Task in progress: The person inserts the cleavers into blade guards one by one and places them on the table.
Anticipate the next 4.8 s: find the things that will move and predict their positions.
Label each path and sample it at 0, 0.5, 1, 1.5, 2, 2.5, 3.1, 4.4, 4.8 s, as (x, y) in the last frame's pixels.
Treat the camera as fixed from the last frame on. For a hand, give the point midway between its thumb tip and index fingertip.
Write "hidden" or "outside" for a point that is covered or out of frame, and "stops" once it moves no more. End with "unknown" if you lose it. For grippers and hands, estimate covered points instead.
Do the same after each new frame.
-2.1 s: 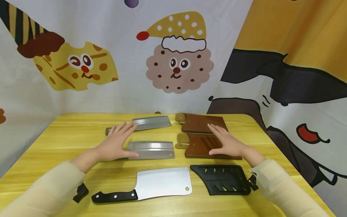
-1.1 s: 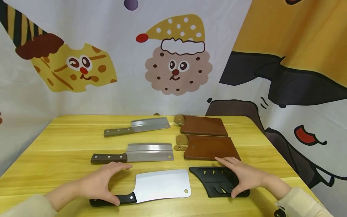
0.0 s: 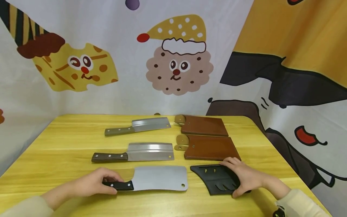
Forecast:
cleaver with black handle: (143, 180) (141, 169) (144, 168) (147, 174) (149, 176) (150, 174) (148, 156) (169, 161) (171, 163)
black plastic blade guard: (223, 179) (218, 169) (215, 163) (214, 161) (214, 160) (215, 161) (208, 160) (196, 161) (194, 162)
left hand: (120, 190) (118, 180) (121, 178) (123, 182) (124, 183) (127, 180) (129, 165) (150, 169) (153, 171)
right hand: (225, 179) (222, 170) (219, 164) (219, 162) (218, 162) (219, 163) (214, 162) (201, 163) (198, 164)

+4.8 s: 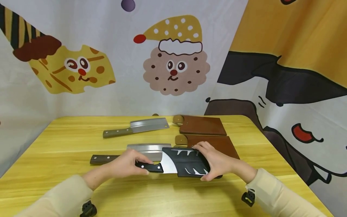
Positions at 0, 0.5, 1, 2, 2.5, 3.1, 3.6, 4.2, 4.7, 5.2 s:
cleaver with black handle: (170, 163) (170, 163) (174, 176) (174, 187) stops
black plastic blade guard: (192, 162) (193, 162) (196, 174) (199, 182) stops
cleaver with dark wooden handle: (136, 149) (136, 149) (136, 149) (136, 149) (134, 152) (132, 151) (131, 144) (137, 143) (141, 144) (151, 142)
brown leather blade guard: (209, 140) (209, 140) (209, 140) (209, 140) (207, 145) (208, 145) (209, 144) (207, 144) (205, 144) (199, 143)
left hand: (152, 171) (147, 169) (140, 183) (113, 155) (113, 161) (110, 159) (108, 151) (114, 148) (117, 148) (128, 146)
right hand: (196, 164) (199, 162) (202, 175) (216, 147) (217, 149) (218, 149) (218, 148) (216, 146) (213, 146) (207, 144)

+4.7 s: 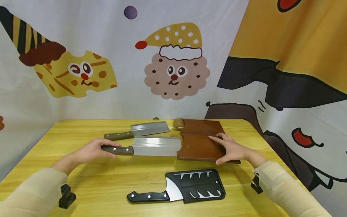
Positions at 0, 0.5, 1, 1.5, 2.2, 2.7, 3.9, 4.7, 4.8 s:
cleaver with dark wooden handle: (141, 147) (151, 145) (158, 143) (162, 142) (160, 148) (160, 153) (159, 156) stops
brown leather blade guard: (204, 148) (198, 147) (193, 145) (188, 145) (185, 149) (184, 153) (184, 156) stops
left hand: (118, 151) (129, 149) (138, 147) (146, 147) (155, 150) (155, 155) (136, 131) (128, 132) (128, 132)
right hand: (213, 150) (207, 147) (202, 145) (197, 146) (193, 149) (192, 154) (204, 129) (210, 128) (210, 130)

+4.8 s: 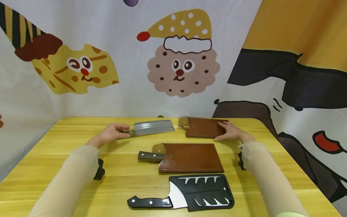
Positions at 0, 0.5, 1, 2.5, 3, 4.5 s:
small cleaver with lighter wooden handle: (142, 130) (141, 129) (141, 129) (139, 124) (142, 125) (158, 127)
brown leather blade guard: (208, 128) (206, 130) (205, 129) (212, 135) (210, 135) (197, 134)
left hand: (130, 131) (127, 132) (126, 134) (121, 129) (125, 129) (141, 130)
right hand: (218, 130) (217, 131) (216, 132) (222, 135) (220, 135) (208, 133)

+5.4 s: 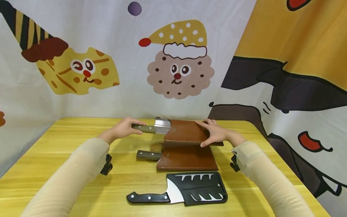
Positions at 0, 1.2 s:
brown leather blade guard: (190, 132) (182, 134)
left hand: (145, 130) (155, 132)
right hand: (199, 133) (190, 134)

